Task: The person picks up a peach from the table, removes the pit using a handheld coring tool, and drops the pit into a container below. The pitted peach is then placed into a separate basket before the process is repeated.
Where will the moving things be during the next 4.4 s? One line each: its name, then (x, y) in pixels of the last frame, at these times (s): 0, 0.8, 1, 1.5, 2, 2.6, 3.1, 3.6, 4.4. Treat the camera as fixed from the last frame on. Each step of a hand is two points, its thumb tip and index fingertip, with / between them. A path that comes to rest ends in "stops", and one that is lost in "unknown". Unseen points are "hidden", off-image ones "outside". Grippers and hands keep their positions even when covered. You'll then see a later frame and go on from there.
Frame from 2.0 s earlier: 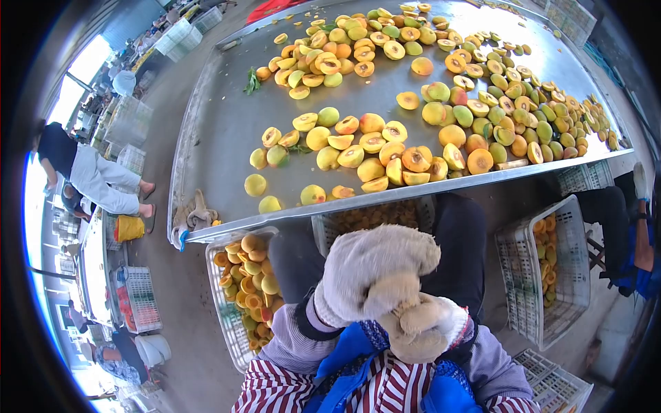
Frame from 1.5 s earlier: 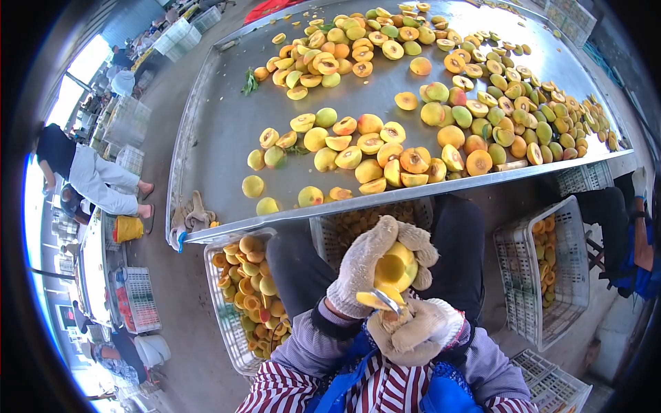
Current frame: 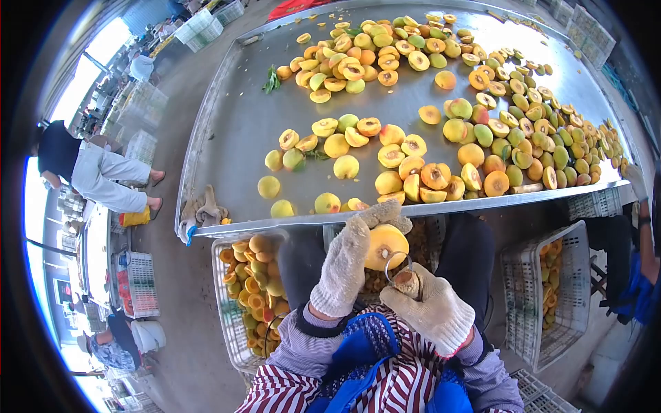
metal loop coring tool: (402, 274) (440, 259) (407, 282) (401, 290) (423, 308) (410, 285) hidden hidden (422, 321)
yellow peach half: (384, 248) (399, 265) (381, 259) (398, 276) (407, 271) (416, 265) hidden hidden (425, 300)
left hand: (358, 224)/(391, 204) (404, 271)/(403, 233) (382, 255)/(388, 222) (379, 279)/(393, 231) (434, 271)/(441, 253) (414, 247)/(421, 234) (434, 275)/(434, 257) (440, 282)/(439, 265) (423, 303)/(444, 268)
right hand: (382, 295)/(396, 287) (416, 280)/(417, 278) (390, 301)/(396, 288) (382, 307)/(388, 292) (399, 324)/(411, 339) (391, 298)/(393, 296) (412, 320)/(402, 338) (411, 329)/(402, 345) (418, 335)/(421, 353)

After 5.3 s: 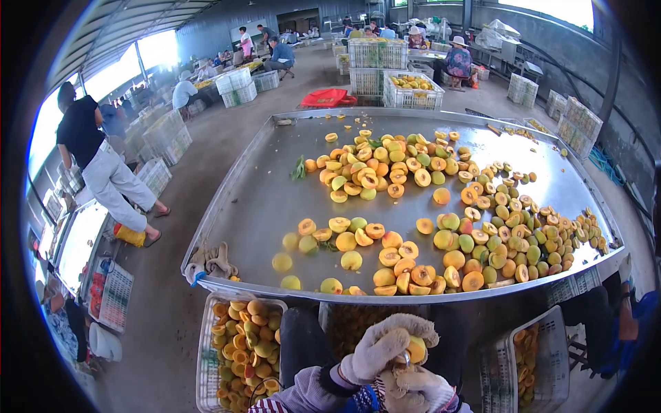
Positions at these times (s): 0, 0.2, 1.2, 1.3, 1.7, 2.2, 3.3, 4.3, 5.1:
metal loop coring tool: (404, 361) (406, 365) (392, 333) (386, 330) (396, 327) (383, 323) (404, 343) hidden hidden
yellow peach half: (351, 260) (351, 260) (351, 260) (351, 260) (357, 262) (370, 301) hidden (337, 321) hidden
left hand: (402, 335)/(427, 328) (412, 341)/(426, 327) (313, 291)/(305, 275) (347, 274)/(341, 254) (363, 270)/(355, 249) (357, 277)/(377, 280) (399, 310)/(406, 299) (338, 323)/(343, 302) unknown
right hand: (402, 372)/(397, 381) (408, 371)/(402, 386) (383, 353)/(388, 363) (376, 349)/(384, 359) (384, 338)/(389, 343) (369, 336)/(380, 332) (382, 354)/(385, 360) (364, 338)/(365, 336) unknown

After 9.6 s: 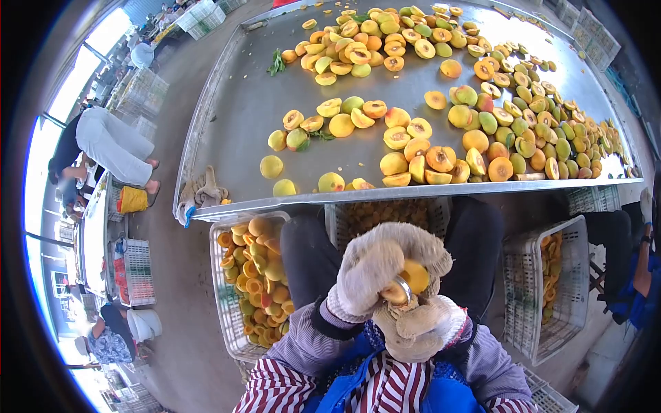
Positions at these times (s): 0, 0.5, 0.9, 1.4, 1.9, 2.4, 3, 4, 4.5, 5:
metal loop coring tool: (404, 295) (393, 256) (399, 243) (386, 236) (398, 251) (410, 275) (402, 277) (400, 229) (382, 230) (398, 235)
blushed yellow peach half: (330, 183) (330, 183) (340, 166) (370, 220) (392, 223) (396, 225) (401, 228) hidden hidden hidden
orange peach half: (292, 120) (292, 120) (292, 120) (292, 120) (292, 120) (292, 120) (292, 120) (298, 119) (312, 129) (329, 143)
blushed yellow peach half: (277, 140) (277, 140) (277, 140) (277, 140) (277, 140) (277, 140) (277, 140) (286, 155) (292, 162) (296, 172)
small yellow peach half: (312, 123) (312, 123) (312, 123) (312, 123) (312, 123) (312, 123) (312, 123) (311, 123) (324, 135) (339, 149)
golden peach half: (341, 125) (341, 125) (341, 125) (341, 125) (341, 125) (341, 125) (341, 125) (341, 125) (363, 140) (364, 140)
left hand: (396, 253)/(424, 239) (294, 197)/(285, 178) (350, 159)/(341, 151) (345, 183)/(380, 180) (378, 210)/(396, 191) (428, 241)/(431, 237) (388, 181)/(417, 194) (302, 120)/(287, 104) (341, 156)/(347, 141) (330, 152)/(326, 134)
right hand: (397, 308)/(370, 315) (382, 283)/(391, 292) (383, 263)/(388, 267) (368, 255)/(379, 248) (373, 267)/(374, 273) (391, 287)/(399, 304) (406, 305)/(392, 316) (391, 247)/(400, 258) (373, 251)/(381, 257) (386, 258)/(387, 253)

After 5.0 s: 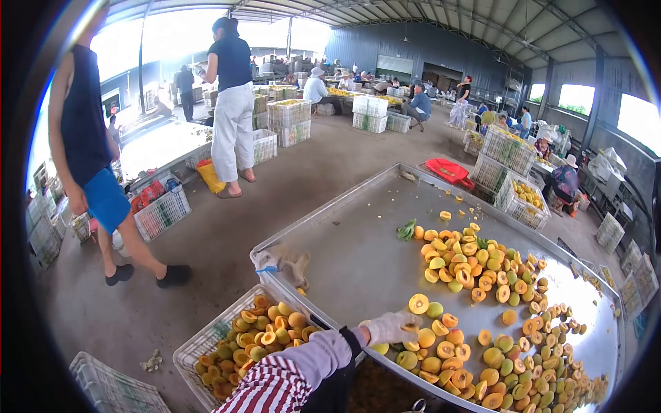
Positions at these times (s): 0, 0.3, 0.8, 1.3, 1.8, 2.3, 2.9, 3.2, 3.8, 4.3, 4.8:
metal loop coring tool: (419, 407) (420, 408) (420, 410) outside outside outside outside outside outside outside outside
orange peach half: (410, 327) (406, 353) outside (412, 397) (445, 398) (459, 412) outside outside outside outside hidden
left hand: (415, 338)/(417, 324) outside/(442, 402) outside/(418, 405) (409, 390)/(416, 380) (414, 375)/(429, 375) (430, 391)/(437, 400) (444, 403)/(451, 398) (443, 402)/(442, 407) outside outside (351, 336)/(353, 323)
right hand: outside/(403, 412) (436, 402)/(437, 396) outside outside/(408, 412) outside outside outside outside outside outside outside

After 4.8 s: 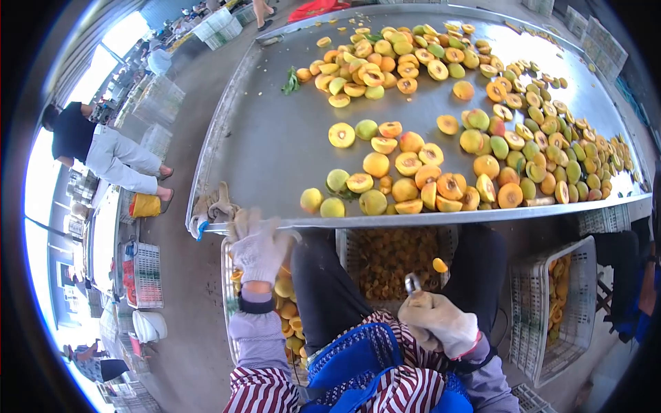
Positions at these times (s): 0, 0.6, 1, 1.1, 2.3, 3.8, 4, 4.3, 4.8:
metal loop coring tool: (414, 287) (392, 280) (377, 276) (379, 276) (407, 304) hidden (411, 311) (416, 312) (426, 314)
blushed yellow peach half: (311, 200) (305, 187) (354, 251) (359, 256) hidden hidden (414, 294) (405, 291) (386, 284)
left hand: (279, 230)/(271, 215) (289, 178)/(303, 170) (318, 222)/(358, 214) (327, 228)/(363, 219) (412, 263)/(414, 254) (434, 280)/(434, 267) (432, 273)/(430, 271) (432, 313)/(434, 290) (368, 247)/(397, 257)
right hand: (402, 312)/(407, 319) (375, 299)/(377, 291) (359, 296)/(376, 285) (360, 295)/(378, 286) (379, 323)/(390, 334) (401, 324)/(415, 341) (393, 327)/(408, 343) (402, 340)/(405, 352) (417, 340)/(414, 349)

